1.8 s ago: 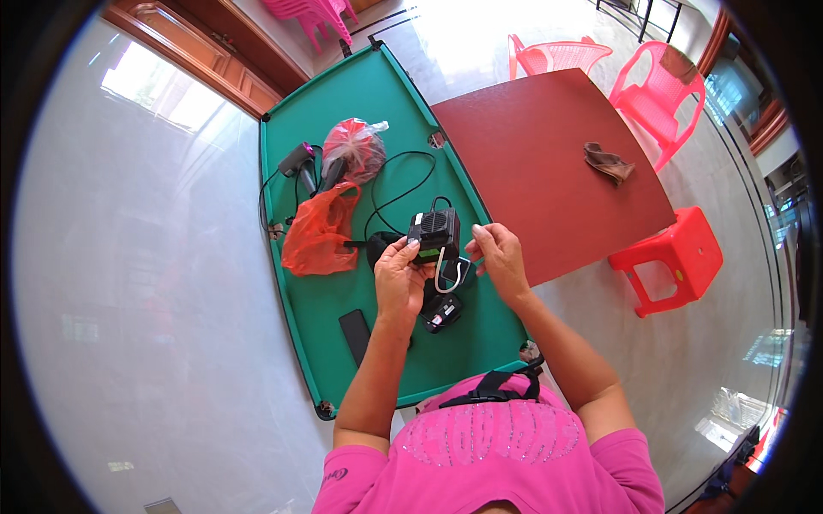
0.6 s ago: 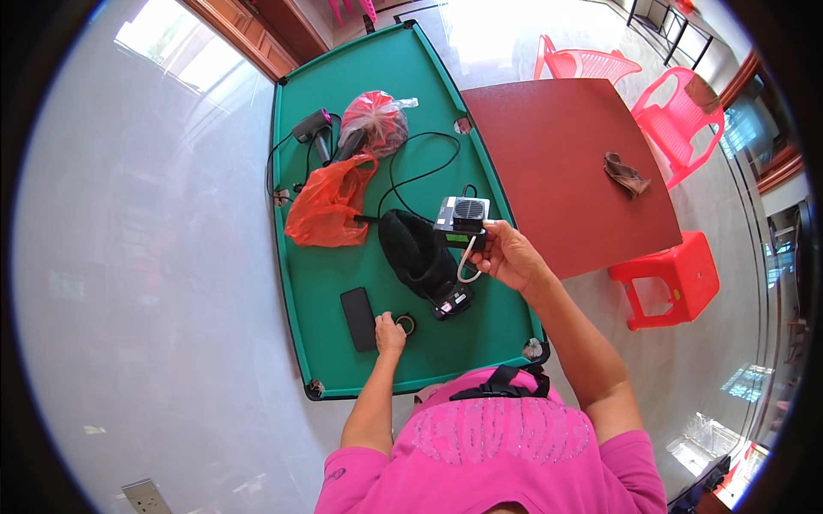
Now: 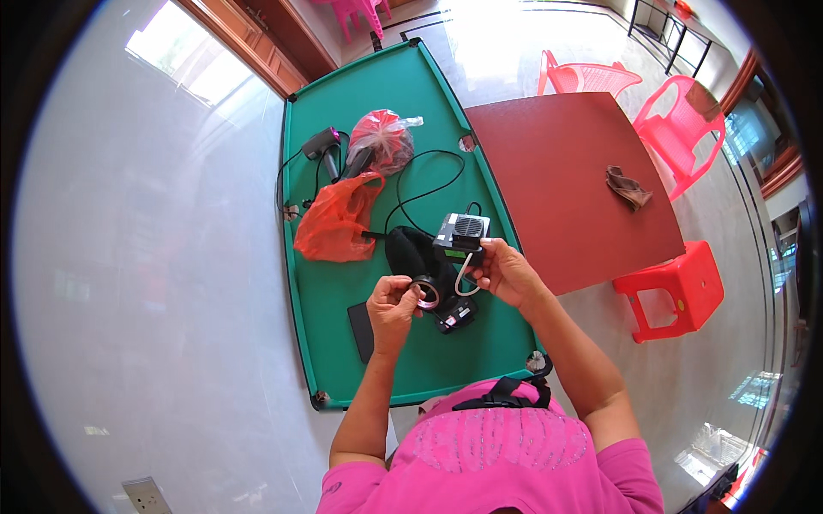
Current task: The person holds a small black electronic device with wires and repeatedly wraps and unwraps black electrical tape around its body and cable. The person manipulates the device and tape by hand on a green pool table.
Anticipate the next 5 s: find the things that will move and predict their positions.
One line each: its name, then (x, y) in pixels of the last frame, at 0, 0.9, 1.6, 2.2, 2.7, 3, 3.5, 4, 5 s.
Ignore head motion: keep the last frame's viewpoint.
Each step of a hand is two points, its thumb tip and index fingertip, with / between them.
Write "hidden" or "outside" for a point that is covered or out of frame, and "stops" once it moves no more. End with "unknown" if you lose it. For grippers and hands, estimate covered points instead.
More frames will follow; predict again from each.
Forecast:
small black electronic device with fan and wires: (462, 236) (460, 246) (462, 248) (470, 247) (470, 246) (471, 245) (471, 249) (475, 255) (467, 256)
roll of black electrical tape: (424, 293) (419, 301) (441, 294) (448, 299) (447, 299) (449, 300) (450, 299) (450, 300) (442, 302)
left hand: (416, 285)/(411, 284) (417, 248)/(447, 273) (438, 248)/(446, 264) (447, 250)/(454, 272) (452, 254)/(462, 272) (453, 257)/(463, 273) (451, 253)/(459, 271) (452, 257)/(460, 274) (442, 255)/(453, 275)
right hand: (483, 239)/(473, 249) (485, 247)/(472, 258) (499, 254)/(497, 257) (463, 282)/(463, 280) (461, 275)/(464, 272) (456, 277)/(462, 272) (495, 240)/(495, 233) (502, 241)/(485, 261) (492, 249)/(472, 257)

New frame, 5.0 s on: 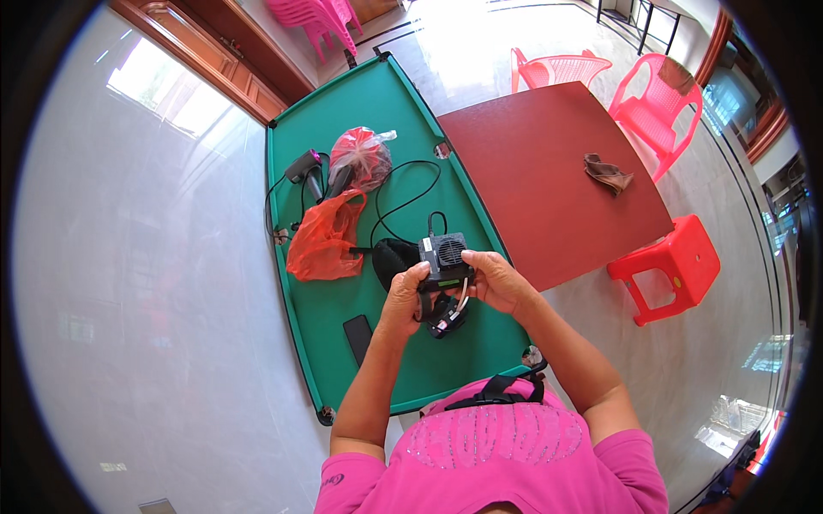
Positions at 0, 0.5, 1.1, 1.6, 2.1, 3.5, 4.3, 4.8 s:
small black electronic device with fan and wires: (445, 260) (444, 256) (440, 259) (438, 263) (438, 270) (432, 258) stops
roll of black electrical tape: (424, 306) (413, 308) (421, 303) (421, 301) (416, 286) hidden hidden hidden
left hand: (421, 261)/(434, 279) (408, 292)/(415, 289) (430, 297)/(428, 288) (438, 298)/(430, 294) (437, 289)/(426, 274) (429, 289)/(426, 282) stops
right hand: (468, 250)/(451, 260) (464, 247)/(449, 256) (460, 253)/(444, 259) (457, 255)/(444, 258) (457, 260)/(442, 265) (447, 250)/(445, 269) (443, 250)/(440, 266) (441, 254)/(443, 245)

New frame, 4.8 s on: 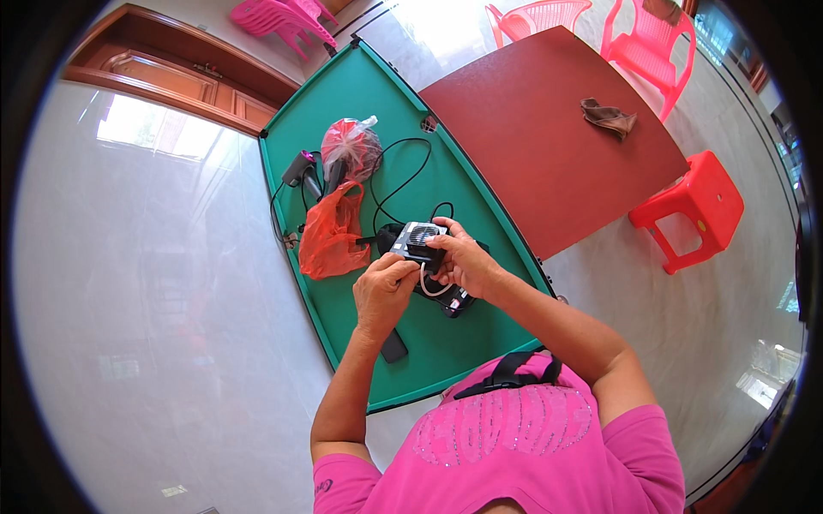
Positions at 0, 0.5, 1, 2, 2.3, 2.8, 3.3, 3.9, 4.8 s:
roll of black electrical tape: hidden hidden hidden (401, 285) (398, 281) (393, 275) (389, 268) (385, 271) (380, 260)
left hand: (419, 271)/(416, 268) (416, 272)/(409, 270) (417, 273)/(409, 274) (409, 282)/(404, 274) (407, 281)/(402, 275) (406, 276)/(400, 274) (399, 281)/(393, 274) (393, 281)/(380, 272) (390, 277)/(382, 270)
right hand: (430, 236)/(435, 225) (431, 244)/(433, 226) (435, 264)/(420, 229) (431, 275)/(419, 235) stops

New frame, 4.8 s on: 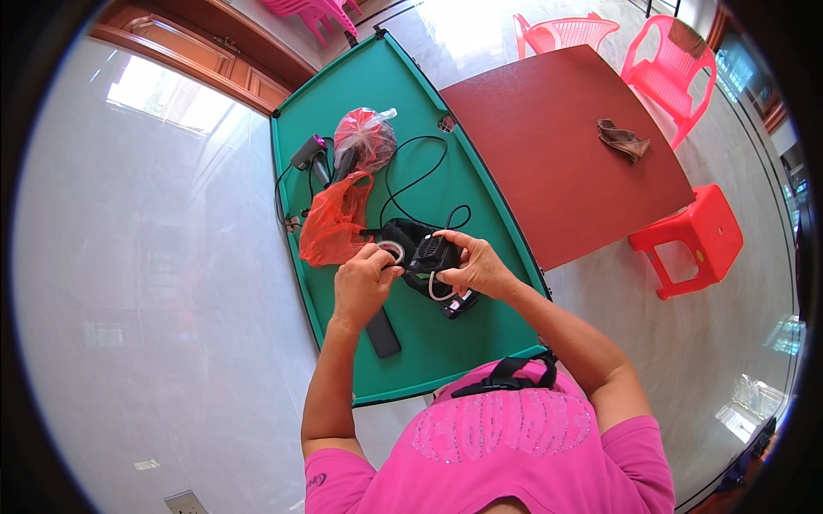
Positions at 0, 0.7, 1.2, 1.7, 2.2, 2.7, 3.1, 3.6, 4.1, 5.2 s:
small black electronic device with fan and wires: (435, 254) (439, 258) (433, 253) (433, 251) (433, 239) (435, 234) stops
roll of black electrical tape: (390, 253) (422, 237) (390, 251) (385, 247) (395, 238) (398, 241) hidden hidden hidden (393, 254)
left hand: (398, 271)/(391, 263) (414, 261)/(416, 255) (416, 274)/(391, 268) (416, 266)/(391, 257) (420, 249)/(395, 245) (420, 244)/(392, 245) (421, 245)/(388, 244) (422, 250)/(386, 244) (417, 253)/(383, 248) (402, 243)/(391, 246)
right hand: (442, 277)/(434, 237) (442, 276)/(432, 241) (442, 274)/(434, 236) (442, 271)/(432, 234) (456, 231)/(437, 221) (459, 216)/(440, 214) (458, 215)/(439, 216) (457, 240)/(438, 217) (441, 261)/(436, 217) (454, 257)/(444, 216)

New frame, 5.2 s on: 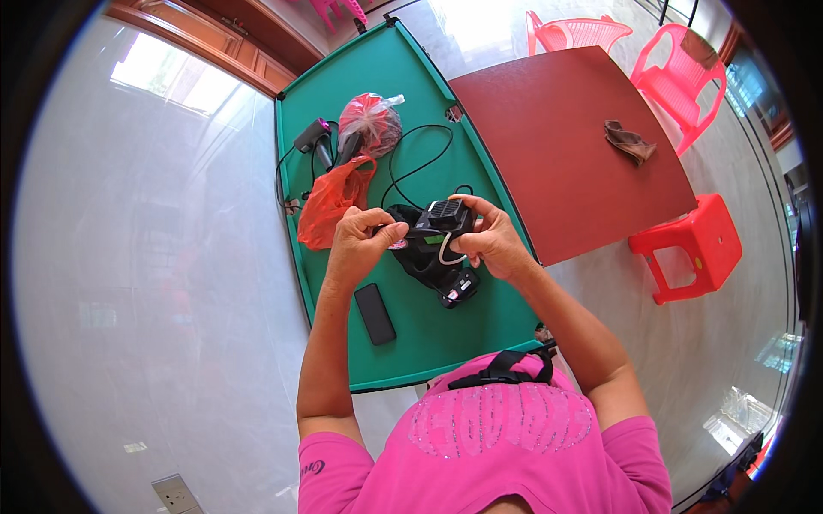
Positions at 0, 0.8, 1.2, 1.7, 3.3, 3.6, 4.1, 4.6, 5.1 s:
roll of black electrical tape: (396, 238) (405, 248) (406, 255) (410, 256) (439, 264) (444, 258) (426, 264) (451, 266) hidden
left hand: (405, 227)/(394, 229) (405, 227)/(409, 233) (408, 229)/(418, 235) (408, 233)/(423, 233) (435, 255)/(439, 244) (437, 265)/(444, 250) (410, 235)/(421, 244) (427, 227)/(435, 250) (427, 234)/(437, 248)
right hand: (458, 244)/(450, 202) (461, 241)/(454, 199) (460, 243)/(453, 202) (462, 239)/(455, 199) (469, 232)/(461, 195) (470, 238)/(457, 195) (466, 242)/(456, 198) (461, 248)/(451, 206) (473, 257)/(450, 204)

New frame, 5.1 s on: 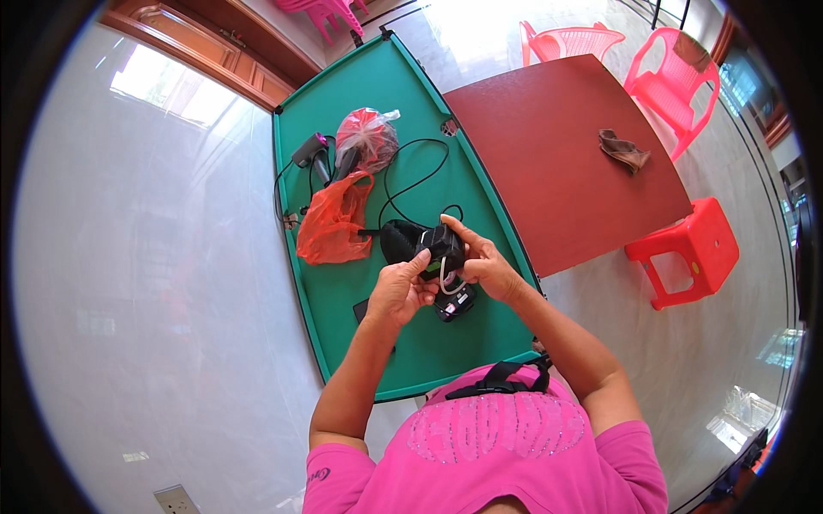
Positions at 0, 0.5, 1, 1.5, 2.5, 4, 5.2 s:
small black electronic device with fan and wires: (440, 249) (433, 245) (436, 240) (430, 228) (451, 230) (451, 231) (448, 220)
roll of black electrical tape: hidden hidden hidden (458, 248) (499, 257) (496, 241) (496, 228)
left hand: (423, 251)/(433, 264) (410, 248)/(417, 258) (408, 247)/(416, 256) (398, 240)/(411, 245) (424, 238)/(422, 242) (422, 235)/(427, 239) (430, 209)/(418, 216)
right hand: (468, 272)/(445, 221) (450, 266)/(454, 256) (445, 258)/(448, 257) (463, 248)/(466, 245) (501, 261)/(502, 256) (499, 245)/(494, 243) (499, 233)/(496, 234)

